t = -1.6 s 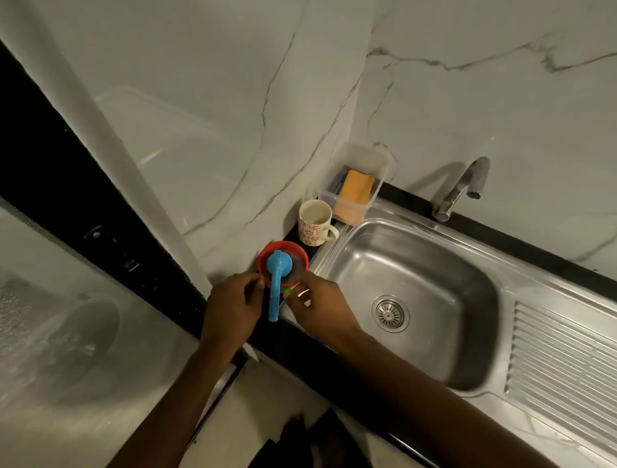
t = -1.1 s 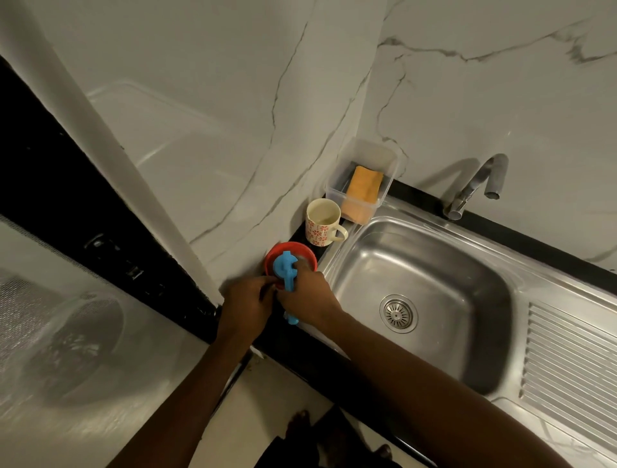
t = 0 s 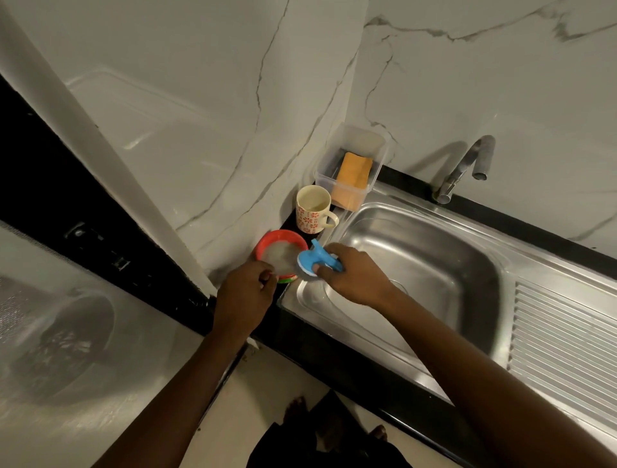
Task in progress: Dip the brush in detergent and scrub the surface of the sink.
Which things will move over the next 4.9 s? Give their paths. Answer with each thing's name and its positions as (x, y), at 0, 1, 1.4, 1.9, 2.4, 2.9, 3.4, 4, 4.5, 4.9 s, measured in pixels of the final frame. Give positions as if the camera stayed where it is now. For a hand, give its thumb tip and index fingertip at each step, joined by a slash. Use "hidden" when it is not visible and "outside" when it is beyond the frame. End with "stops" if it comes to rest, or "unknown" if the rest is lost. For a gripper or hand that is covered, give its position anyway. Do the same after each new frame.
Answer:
blue dish brush: (319, 259) (335, 301) (334, 300) (347, 308) (318, 304) (335, 306) (395, 334) (454, 369) (414, 367) (399, 345)
left hand: (275, 276)/(272, 273) (289, 297)/(286, 300) (289, 296)/(284, 307) (295, 298)/(290, 310) (292, 293)/(291, 293) (310, 300)/(308, 300) (335, 306)/(335, 314) (361, 310)/(361, 318) (363, 315)/(362, 321) (371, 325)/(369, 332)
right hand: (317, 262)/(321, 256) (327, 309)/(333, 294) (330, 308)/(337, 292) (341, 317)/(350, 305) (317, 313)/(320, 290) (327, 313)/(336, 302) (386, 341)/(391, 334) (443, 379)/(445, 365) (411, 377)/(410, 343) (394, 353)/(397, 332)

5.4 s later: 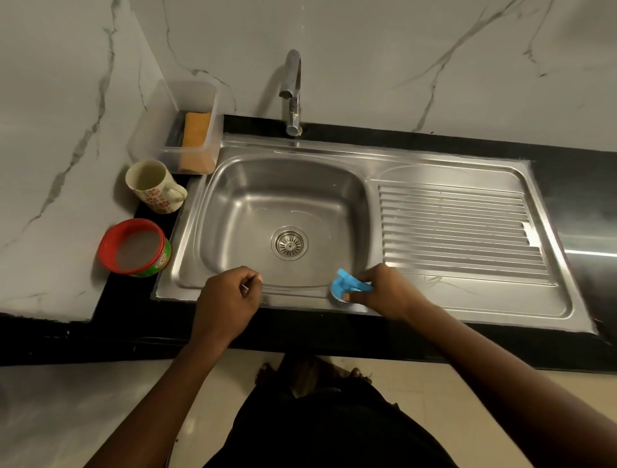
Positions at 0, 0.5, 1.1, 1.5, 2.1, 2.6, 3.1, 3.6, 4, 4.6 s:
blue dish brush: (349, 285) (396, 288) (354, 279) (286, 277) (397, 266) (402, 272) (442, 287) (424, 298) (369, 295) (398, 276)
left hand: (259, 276)/(260, 285) (269, 277)/(269, 287) (274, 271)/(274, 281) (265, 274)/(266, 280) (291, 272)/(291, 279) (308, 278)/(307, 288) (321, 279)/(321, 288) (341, 280)/(342, 287) (357, 278)/(358, 288) (374, 275)/(373, 286)
right hand: (342, 294)/(351, 285) (388, 296)/(395, 286) (348, 288)/(355, 267) (281, 285)/(287, 268) (392, 271)/(402, 258) (398, 276)/(409, 261) (439, 294)/(448, 275) (420, 309)/(427, 293) (369, 304)/(374, 285) (399, 279)/(404, 261)

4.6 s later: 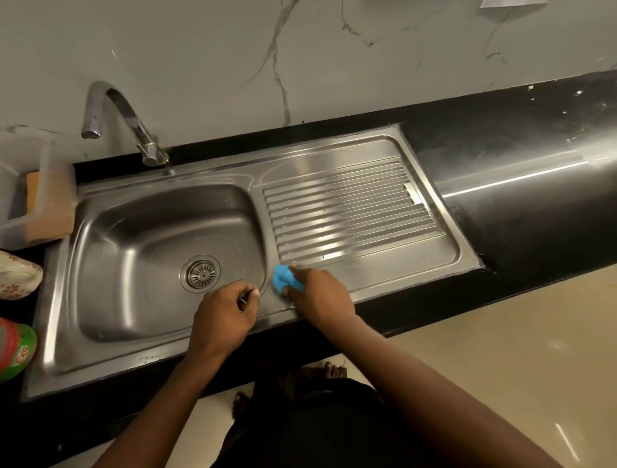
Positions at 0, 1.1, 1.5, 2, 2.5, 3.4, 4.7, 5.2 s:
blue dish brush: (287, 280) (366, 253) (337, 256) (331, 278) (378, 268) (361, 278) (391, 267) (395, 266)
left hand: (256, 290)/(256, 302) (279, 287)/(281, 291) (275, 286)/(278, 284) (290, 290)/(293, 287) (298, 286)/(301, 283) (322, 278)/(326, 275) (338, 273)/(341, 270) (337, 273)/(340, 271)
right hand: (287, 284)/(292, 262) (359, 257)/(366, 247) (335, 261)/(340, 241) (331, 283)/(335, 263) (374, 279)/(380, 273) (362, 286)/(369, 269) (391, 270)/(396, 249) (395, 269)/(398, 250)

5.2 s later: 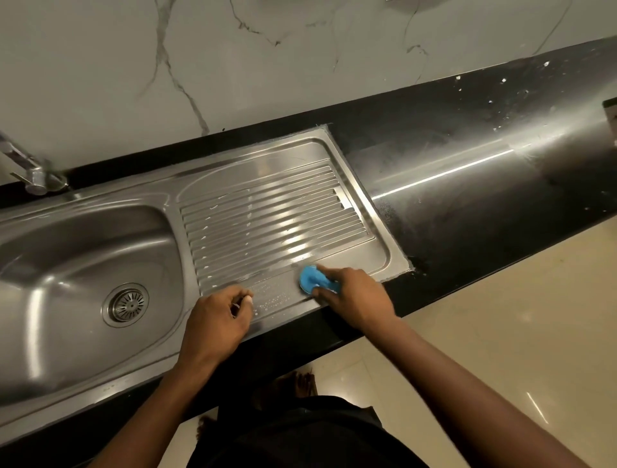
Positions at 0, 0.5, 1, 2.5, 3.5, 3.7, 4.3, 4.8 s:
blue dish brush: (317, 281) (338, 274) (356, 268) (289, 283) (330, 263) (209, 305) outside outside
left hand: (250, 298)/(255, 295) (251, 297)/(257, 294) (257, 289)/(261, 288) (231, 309)/(237, 307) (144, 328)/(153, 323) (111, 331)/(117, 327) outside outside
right hand: (315, 286)/(321, 263) (339, 279)/(343, 257) (355, 273)/(362, 249) (288, 291)/(295, 263) (320, 271)/(332, 267) (196, 313)/(217, 286) outside outside

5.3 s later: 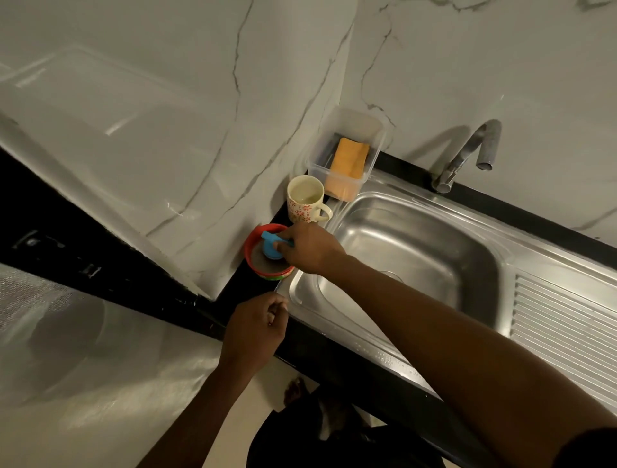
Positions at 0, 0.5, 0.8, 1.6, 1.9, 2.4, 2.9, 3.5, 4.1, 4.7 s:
blue dish brush: (276, 243) (360, 247) (502, 301) (588, 388) (573, 377) outside outside (579, 389) (565, 365) (609, 388)
left hand: (283, 305)/(289, 306) (334, 296)/(338, 298) (418, 309)/(418, 308) (479, 334)/(482, 336) (496, 344)/(497, 346) (509, 353)/(509, 355) (522, 352)/(525, 355) (538, 367)/(539, 371) (531, 367)/(534, 369) (554, 378)/(557, 381)
right hand: (277, 240)/(282, 238) (370, 239)/(361, 246) (515, 297)/(498, 301) (588, 392)/(591, 383) (567, 378)/(571, 374) outside outside (581, 395)/(589, 382) (565, 369)/(571, 359) (612, 393)/outside

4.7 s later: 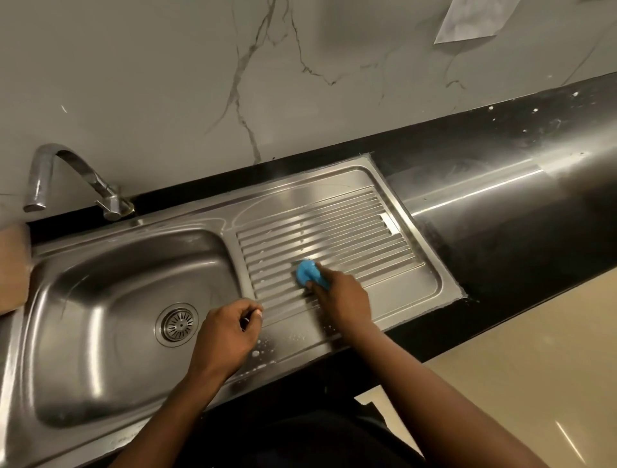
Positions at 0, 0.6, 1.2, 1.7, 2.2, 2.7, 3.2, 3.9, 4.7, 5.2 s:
blue dish brush: (311, 274) (340, 273) (349, 273) (418, 249) (390, 208) (377, 231) (304, 267) (273, 273) (241, 279) (297, 254)
left hand: (259, 312)/(264, 311) (305, 301)/(309, 304) (309, 293)/(314, 292) (318, 291)/(324, 291) (317, 284)/(322, 282) (307, 286)/(312, 284) (291, 298)/(296, 294) (267, 312)/(271, 312) (224, 328)/(230, 326) (215, 333)/(221, 332)
right hand: (310, 279)/(318, 260) (341, 279)/(346, 259) (349, 277)/(354, 259) (418, 256)/(427, 240) (389, 213)/(396, 208) (376, 235)/(381, 222) (306, 271)/(308, 249) (275, 278)/(279, 257) (240, 285)/(248, 266) (295, 263)/(300, 255)

